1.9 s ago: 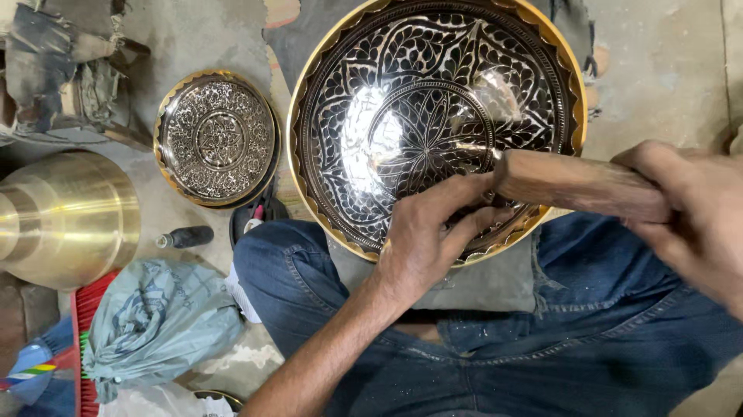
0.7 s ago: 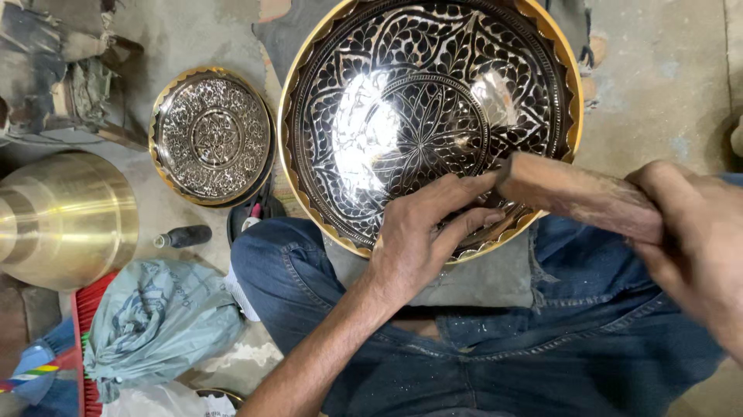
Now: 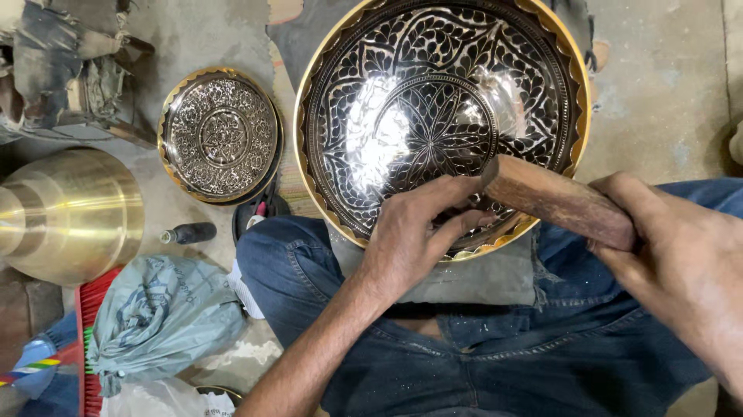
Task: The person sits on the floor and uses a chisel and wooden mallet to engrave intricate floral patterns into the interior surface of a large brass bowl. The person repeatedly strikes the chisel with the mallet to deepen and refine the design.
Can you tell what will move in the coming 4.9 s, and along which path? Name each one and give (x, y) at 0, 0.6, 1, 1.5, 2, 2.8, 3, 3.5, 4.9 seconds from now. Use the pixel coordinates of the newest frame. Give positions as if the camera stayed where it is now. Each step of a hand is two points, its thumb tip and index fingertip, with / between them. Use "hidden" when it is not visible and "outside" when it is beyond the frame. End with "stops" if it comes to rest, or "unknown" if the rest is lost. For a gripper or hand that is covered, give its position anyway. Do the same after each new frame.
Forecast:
large engraved black and brass bowl: (442, 120) (442, 120) (442, 120) (442, 120) (446, 132) (473, 157) (467, 147) (452, 124) (450, 123)
wooden block mallet: (562, 202) (556, 200) (681, 130) (560, 201) (681, 118) (670, 172) (672, 150) (611, 110) (535, 170)
small metal chisel: (475, 200) (471, 202) (482, 195) (476, 202) (295, 190) (316, 173) (297, 189) (460, 171) (452, 173)
left hand: (479, 221)/(481, 186) (480, 218)/(480, 186) (481, 218)/(479, 185) (477, 223)/(480, 191) (320, 184)/(297, 174) (343, 183)/(324, 164) (315, 179)/(296, 168) (462, 196)/(459, 166) (456, 191)/(455, 158)
right hand: (597, 245)/(594, 198) (601, 240)/(601, 203) (600, 199)/(627, 166) (597, 241)/(606, 199) (600, 167)/(648, 143) (603, 185)/(624, 173) (597, 174)/(615, 167) (578, 158)/(622, 140) (594, 214)/(595, 175)

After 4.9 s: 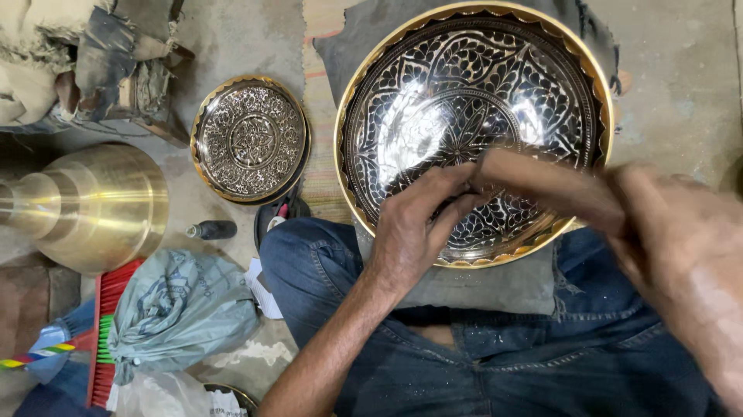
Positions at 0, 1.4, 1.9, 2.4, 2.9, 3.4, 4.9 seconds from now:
wooden block mallet: (554, 188) (588, 179) (557, 200) (592, 194) (555, 203) (560, 209) (621, 200)
small metal chisel: (472, 185) (478, 187) (475, 196) (480, 191) (476, 196) (475, 199) (486, 197)
left hand: (475, 203)/(476, 171) (473, 210)/(475, 174) (476, 210)/(477, 173) (473, 212)/(481, 175) (472, 213)/(479, 176) (473, 215)/(482, 178) (475, 219)/(490, 179)
right hand: (612, 234)/(614, 195) (603, 231)/(625, 184) (605, 240)/(618, 188) (600, 225)/(625, 181) (610, 253)/(616, 202) (603, 240)/(618, 195) (609, 236)/(646, 204)

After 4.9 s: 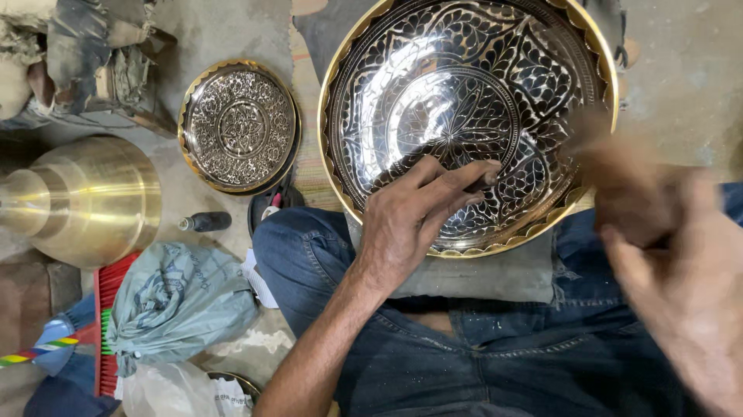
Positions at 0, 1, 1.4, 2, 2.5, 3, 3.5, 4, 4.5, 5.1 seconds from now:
wooden block mallet: (625, 180) (582, 126) (571, 170) (629, 122) (593, 132) (556, 170) (563, 174) (604, 159) (632, 131) (559, 181)
small metal chisel: (483, 181) (455, 168) (478, 168) (474, 167) (474, 166) (466, 176) (469, 178) (478, 171) (479, 172) (474, 176)
left hand: (473, 204)/(487, 161) (462, 184)/(457, 151) (476, 191)/(475, 156) (477, 190)/(474, 153) (477, 188)/(477, 154) (475, 190)/(477, 154) stops
right hand: (611, 217)/(650, 183) (577, 182)/(625, 131) (614, 216)/(620, 156) (603, 156)/(646, 122) (613, 198)/(634, 144) (611, 204)/(614, 170) (610, 200)/(614, 159) (609, 205)/(639, 151) (608, 200)/(661, 164) (607, 224)/(612, 183)

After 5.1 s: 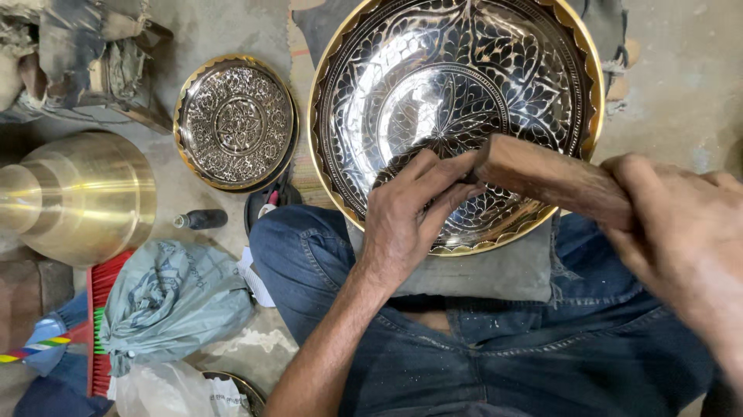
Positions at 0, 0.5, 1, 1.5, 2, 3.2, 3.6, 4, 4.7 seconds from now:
wooden block mallet: (557, 181) (713, 190) (562, 190) (677, 133) (594, 117) (564, 118) (583, 114) (565, 142) (600, 122)
small metal chisel: (472, 175) (476, 172) (470, 183) (476, 175) (471, 153) (468, 159) (470, 159) (472, 162) (475, 163)
left hand: (471, 191)/(474, 152) (470, 193)/(478, 153) (470, 195)/(479, 154) (468, 197)/(476, 161) (480, 177)/(474, 139) (472, 180)/(466, 142) (473, 181)/(470, 148) stops
right hand: (604, 224)/(609, 183) (658, 181)/(660, 174) (616, 231)/(613, 181) (604, 195)/(649, 162) (562, 166)/(593, 159) (606, 159)/(621, 117) (609, 178)/(630, 134) (605, 174)/(614, 139) (599, 175)/(627, 138)

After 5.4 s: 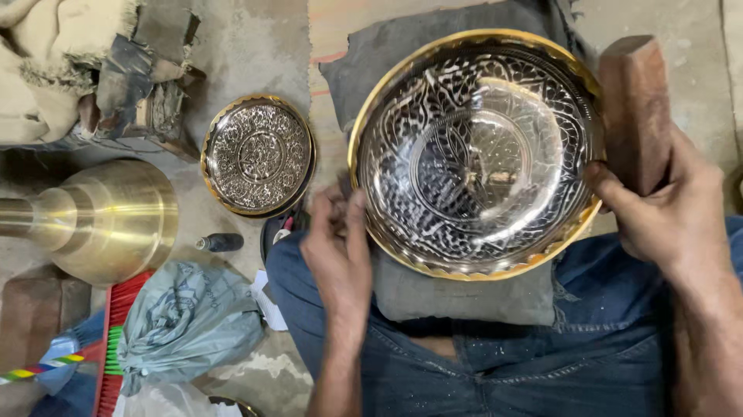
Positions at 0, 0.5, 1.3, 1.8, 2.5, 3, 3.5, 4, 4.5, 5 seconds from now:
large engraved black and brass bowl: (478, 154) (466, 158) stops
wooden block mallet: (636, 116) (609, 107) (579, 135) (586, 172) (578, 173) (577, 172) (576, 177) (583, 168) (582, 165) (580, 181)
small metal chisel: (344, 188) (399, 186) (495, 183) (495, 190) (487, 193) (489, 194) (487, 196) (500, 195) (501, 193) (491, 199)
left hand: (357, 201)/(350, 189) (342, 227)/(334, 219) (503, 204)/(499, 172) (498, 205)/(498, 178) (498, 206)/(496, 178) (500, 206)/(500, 179) (502, 208)/(502, 184) (503, 209)/(504, 183) (501, 209)/(500, 183) (504, 212)/(504, 188)
right hand: (593, 176)/(617, 141) (583, 166)/(614, 142) (577, 190)/(602, 130) (637, 193)/(625, 141) (631, 180)/(639, 148) (646, 188)/(637, 150) (633, 188)/(633, 153) (642, 188)/(645, 157) (639, 194)/(643, 158) (637, 194)/(633, 156)

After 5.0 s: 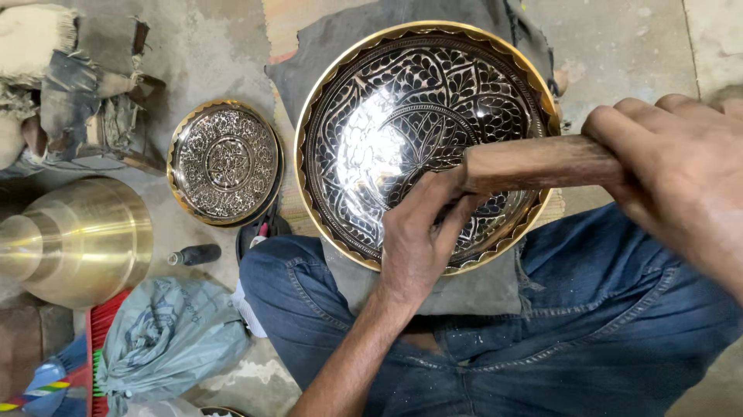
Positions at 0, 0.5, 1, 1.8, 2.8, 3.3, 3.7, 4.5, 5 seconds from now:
wooden block mallet: (548, 163) (578, 129) (592, 118) (600, 134) (573, 160) (591, 143) (607, 142) (578, 165) (648, 135)
small metal chisel: (462, 189) (474, 182) (475, 181) (477, 183) (482, 184) (485, 186) (488, 189) stops
left hand: (476, 200)/(474, 176) (474, 201)/(471, 173) (478, 202)/(474, 172) (479, 204)/(475, 170) (479, 207)/(479, 167) (475, 209)/(484, 164) (476, 215)/(488, 167) (475, 216)/(491, 177) (476, 215)/(499, 183)
right hand: (604, 172)/(596, 134) (592, 167)/(605, 128) (602, 135)/(622, 97) (594, 170)/(621, 143) (587, 171)/(607, 153) (589, 176)/(594, 144) (581, 166)/(605, 130) (603, 166)/(615, 156) (593, 161)/(625, 137)

